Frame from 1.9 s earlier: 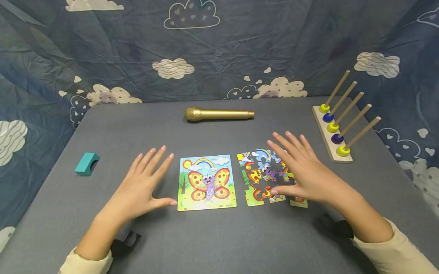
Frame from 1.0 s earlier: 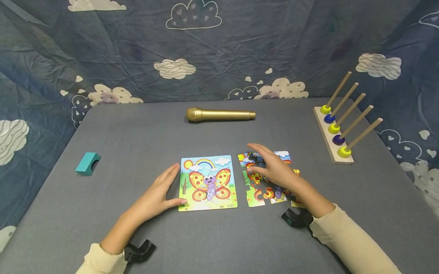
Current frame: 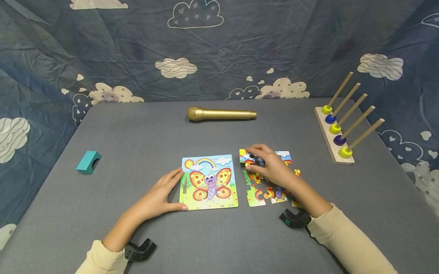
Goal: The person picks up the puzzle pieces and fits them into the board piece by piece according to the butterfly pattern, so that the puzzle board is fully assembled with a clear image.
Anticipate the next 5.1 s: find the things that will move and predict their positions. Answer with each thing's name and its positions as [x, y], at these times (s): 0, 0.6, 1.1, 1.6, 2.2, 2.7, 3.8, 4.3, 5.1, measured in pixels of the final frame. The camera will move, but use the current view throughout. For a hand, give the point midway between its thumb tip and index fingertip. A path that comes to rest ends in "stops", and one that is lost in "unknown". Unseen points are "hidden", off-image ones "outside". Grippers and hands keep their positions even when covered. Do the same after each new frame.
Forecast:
sun puzzle piece: [246, 156] [204, 162] [195, 167] [192, 167] stops
right hand: [251, 158] [210, 165] [204, 173] [204, 169] [201, 167] [209, 158] [272, 150] [272, 154] [273, 154]

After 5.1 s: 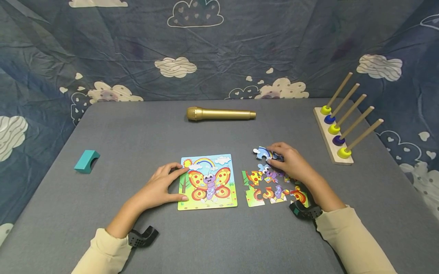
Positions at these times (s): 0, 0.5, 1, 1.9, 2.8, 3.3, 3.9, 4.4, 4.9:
rainbow puzzle piece: [264, 153] [239, 155] [208, 167] [204, 166] stops
cloud puzzle piece: [284, 157] [284, 157] [284, 157] [284, 157] [284, 157] [284, 157] [282, 157] [285, 155] [278, 148]
left hand: [196, 182] [197, 179] [199, 176] [203, 177] stops
right hand: [272, 154] [249, 157] [219, 167] [214, 166] [245, 151] [286, 147] [291, 155] [292, 155] [285, 150]

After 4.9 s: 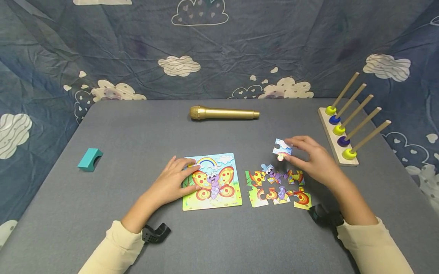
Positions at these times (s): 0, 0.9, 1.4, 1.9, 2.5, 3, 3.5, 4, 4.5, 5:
cloud puzzle piece: [283, 148] [225, 161] [224, 163] [224, 163] [226, 159] stops
tree and wing puzzle piece: [256, 178] [256, 178] [256, 178] [256, 178] [256, 178] [256, 178] [256, 178] [253, 173] [228, 169] [206, 175]
left hand: [207, 177] [218, 177] [223, 180] [223, 179] [203, 173] [193, 179] stops
right hand: [290, 151] [233, 164] [231, 164] [230, 165] [251, 160] [260, 172] [261, 177] [257, 174] [236, 170] [215, 176]

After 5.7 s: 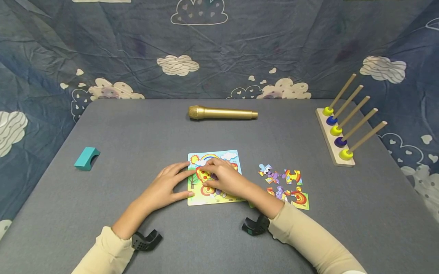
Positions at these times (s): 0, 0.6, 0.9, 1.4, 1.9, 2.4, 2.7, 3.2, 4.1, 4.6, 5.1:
butterfly face puzzle piece: [271, 174] [271, 174] [271, 174] [271, 174] [271, 174] [270, 172] [267, 171] [246, 173] [219, 176] [216, 175] [216, 173]
right hand: [208, 177] [210, 176] [226, 164] [264, 164] [275, 172] [273, 173] [271, 171] [250, 174] [222, 175] [220, 176] [224, 170]

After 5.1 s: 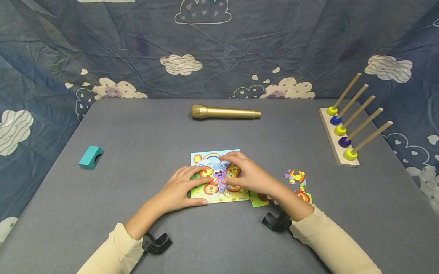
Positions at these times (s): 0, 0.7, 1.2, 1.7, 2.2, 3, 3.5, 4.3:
spotted wing puzzle piece: [296, 177] [296, 177] [296, 177] [296, 176] [295, 176] [245, 174] [234, 173] [234, 172]
left hand: [217, 190] [217, 190] [217, 190] [217, 189] [217, 189] [220, 188] [225, 184] [228, 184]
right hand: [227, 169] [285, 163] [292, 171] [294, 176] [293, 175] [245, 175] [232, 174] [231, 174]

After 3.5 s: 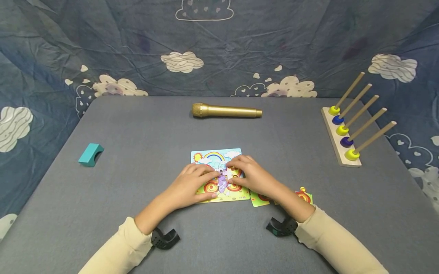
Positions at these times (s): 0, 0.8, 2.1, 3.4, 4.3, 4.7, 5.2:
butterfly puzzle board: [219, 175] [219, 175] [219, 175] [228, 173] [234, 172] stops
spotted wing puzzle piece: [235, 173] [235, 172] [246, 169] stops
grass and wing corner puzzle piece: [259, 199] [259, 199] [260, 196] [248, 186] [222, 186] stops
left hand: [225, 183] [228, 184] [204, 182] [213, 181] [218, 180] [220, 183] [222, 191]
right hand: [233, 173] [232, 174] [264, 190] [252, 184] [227, 183] stops

